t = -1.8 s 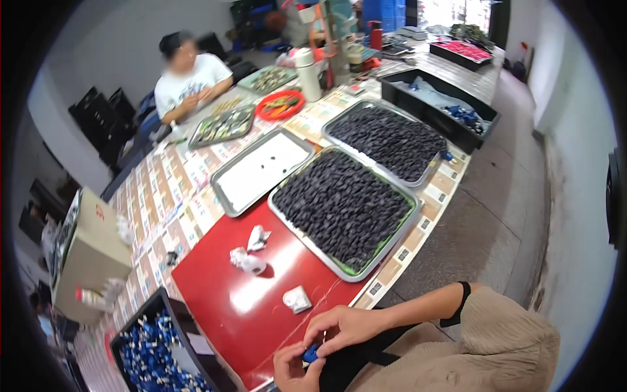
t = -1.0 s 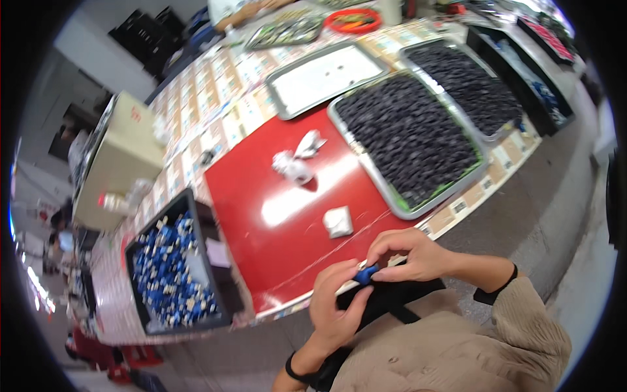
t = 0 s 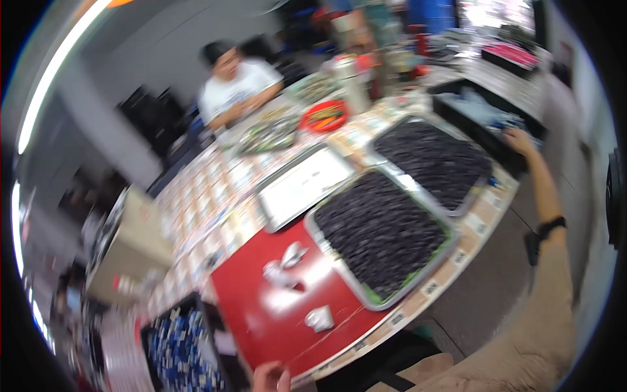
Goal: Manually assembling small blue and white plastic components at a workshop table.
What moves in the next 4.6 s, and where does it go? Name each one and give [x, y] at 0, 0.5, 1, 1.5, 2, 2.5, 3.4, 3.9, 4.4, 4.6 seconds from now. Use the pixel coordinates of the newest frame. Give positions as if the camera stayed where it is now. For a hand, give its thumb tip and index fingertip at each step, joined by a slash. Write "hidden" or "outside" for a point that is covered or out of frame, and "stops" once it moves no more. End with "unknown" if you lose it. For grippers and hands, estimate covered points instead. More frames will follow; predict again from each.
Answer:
dark gray bin of blue toy bodies: [188, 353] [188, 353] [188, 353] [188, 353] [186, 345] [211, 344] stops
blue and white toy figure body: hidden hidden hidden hidden hidden hidden [224, 371] [316, 362] [317, 354] [320, 355]
small dark gray toy shoe: hidden hidden hidden hidden hidden hidden hidden hidden [369, 279] [356, 312]
left hand: [290, 367]/[280, 357] [206, 371]/[200, 363] [228, 369]/[220, 355] [229, 371]/[215, 361] [240, 367]/[229, 369] [250, 365]/[241, 361] [219, 371]/[214, 362] [314, 367]/[313, 353] [317, 358]/[313, 346] [320, 360]/[317, 347]

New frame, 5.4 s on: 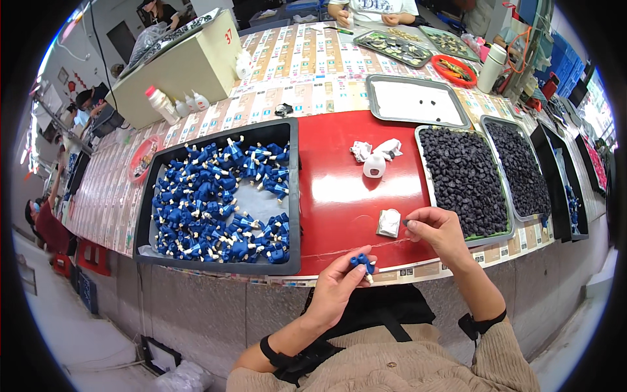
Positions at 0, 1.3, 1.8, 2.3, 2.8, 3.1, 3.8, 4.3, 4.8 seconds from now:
blue and white toy figure body: [362, 265] [356, 268] [358, 271] [364, 272] [366, 279] [364, 278] [348, 277] stops
small dark gray toy shoe: [407, 222] [399, 214] [401, 232] [376, 271] [378, 280] [376, 278] [357, 279] stops
left hand: [362, 267]/[367, 248] [349, 271]/[357, 248] [358, 279]/[362, 257] [367, 283]/[367, 262] [369, 290]/[369, 267] [365, 289]/[367, 266] [348, 287]/[352, 268] [354, 286]/[359, 268] [350, 285]/[354, 267]
right hand: [412, 223]/[408, 219] [404, 216]/[404, 215] [405, 234]/[403, 232] [382, 268]/[378, 267] [383, 275]/[383, 274] [380, 274]/[381, 273] [497, 193]/[496, 190] [528, 185]/[527, 179] [521, 183]/[521, 179]

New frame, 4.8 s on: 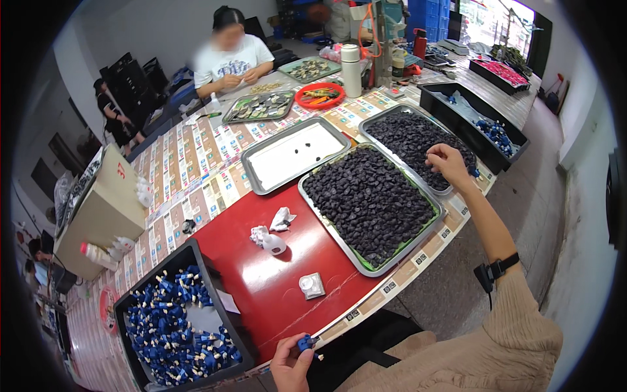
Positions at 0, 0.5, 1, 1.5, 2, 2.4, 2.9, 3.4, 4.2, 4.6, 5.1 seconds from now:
blue and white toy figure body: [306, 344] [313, 338] [310, 341] [306, 343] [305, 344] [308, 343] [317, 340] [322, 343] [318, 343] [322, 340] [331, 334]
small dark gray toy shoe: [313, 341] [318, 334] [316, 337] [312, 338] [311, 339] [315, 342] [326, 339] [332, 339] [315, 333] [313, 327] [322, 320]
small dark gray toy shoe: [428, 161] [344, 254] [316, 272] [312, 272] [320, 273] [320, 300] [321, 333] [326, 333] [317, 329] [320, 324] [330, 318]
left hand: [310, 349]/[303, 334] [315, 344]/[310, 328] [313, 347]/[308, 331] [309, 349]/[304, 333] [308, 350]/[304, 334] [313, 350]/[307, 333] [323, 347]/[314, 330] [329, 350]/[316, 332] [311, 345]/[317, 331] [305, 338]/[324, 328] [314, 334]/[331, 324]
right hand: [430, 158]/[428, 155] [348, 254]/[343, 249] [318, 269]/[317, 269] [317, 269]/[318, 267] [323, 272]/[323, 268] [325, 300]/[323, 297] [324, 330]/[321, 329] [328, 330]/[328, 331] [323, 324]/[321, 327] [326, 321]/[319, 321] [334, 316]/[322, 310]

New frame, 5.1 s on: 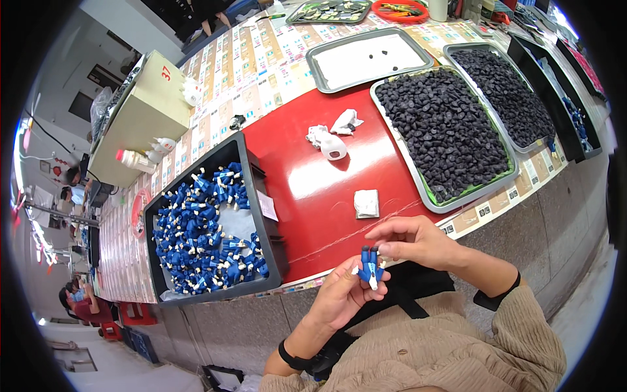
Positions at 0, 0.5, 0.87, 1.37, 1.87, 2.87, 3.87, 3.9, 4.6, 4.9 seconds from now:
blue and white toy figure body: [370, 269] [383, 263] [490, 139] hidden hidden hidden hidden hidden hidden hidden
blue and white toy figure body: hidden hidden hidden hidden hidden [275, 294] [355, 263] stops
small dark gray toy shoe: hidden hidden hidden hidden hidden hidden [420, 192] [417, 198] [374, 193] [369, 191]
left hand: [353, 264]/[373, 256] [373, 264]/[380, 254] [346, 285]/[349, 268] [300, 288]/[304, 275] [221, 257]/[220, 246] [285, 299]/[271, 280] [356, 269]/[355, 252] [357, 269]/[356, 252] [361, 270]/[358, 258] [361, 272]/[355, 262]
right hand: [381, 248]/[369, 238] [387, 268]/[375, 250] [501, 141]/[500, 128] [583, 138]/[585, 133] [553, 129]/[551, 122] [433, 139]/[429, 136] [426, 190]/[419, 186] [423, 196]/[416, 192] [381, 192]/[377, 190] [374, 188]/[374, 186]

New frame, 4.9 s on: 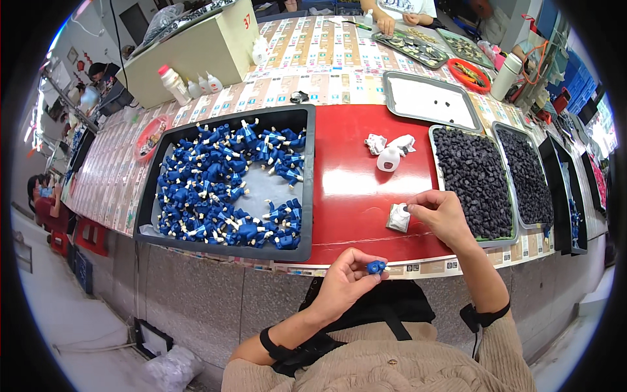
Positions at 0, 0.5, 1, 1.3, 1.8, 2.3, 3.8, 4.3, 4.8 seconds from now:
blue and white toy figure body: [376, 268] [374, 272] [370, 266] [369, 265] [376, 267] [378, 269] [359, 267] [364, 269] [365, 269]
small dark gray toy shoe: [406, 208] [408, 206] [410, 212] [413, 222] [388, 267] [390, 269] [367, 268] stops
left hand: [378, 275]/[375, 263] [379, 283]/[368, 267] [377, 277]/[370, 257] [377, 276]/[370, 256] [385, 278]/[376, 260] [387, 279]/[378, 262] [362, 277]/[363, 258] [368, 279]/[370, 259] [371, 280]/[368, 260]
right hand: [412, 206]/[410, 206] [414, 206]/[415, 205] [414, 212]/[415, 212] [417, 223]/[416, 223] [395, 266]/[393, 264] [396, 269]/[392, 268] [527, 195]/[528, 190] [524, 198]/[525, 192] [512, 202]/[509, 192]

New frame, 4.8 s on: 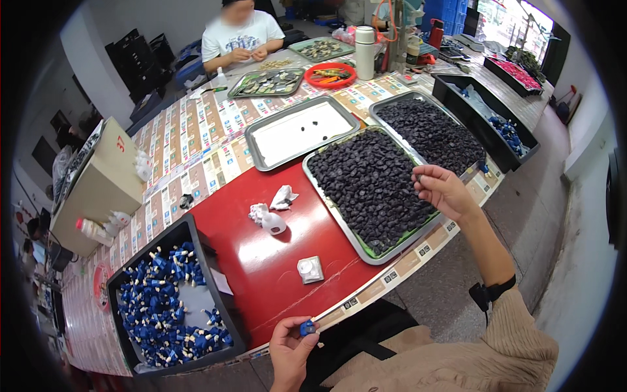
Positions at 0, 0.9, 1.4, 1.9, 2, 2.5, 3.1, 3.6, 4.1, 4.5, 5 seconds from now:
blue and white toy figure body: [307, 328] [308, 327] [305, 329] [305, 331] [305, 332] [308, 331] [319, 328] [322, 331] stops
small dark gray toy shoe: [312, 329] [313, 327] [311, 329] [309, 330] [309, 330] [314, 332] [326, 329] [333, 330] [338, 334] stops
small dark gray toy shoe: [415, 178] [322, 258] [314, 257] [318, 256] [319, 258] [320, 296] [324, 321] [329, 323] stops
right hand: [423, 179]/[415, 171] [326, 258]/[323, 255] [317, 256]/[318, 255] [322, 254]/[324, 253] [323, 255]/[326, 255] [324, 293]/[324, 291] [328, 317]/[327, 316] [333, 319]/[332, 318] [337, 323]/[337, 321] [337, 327]/[339, 325] [335, 322]/[336, 320]

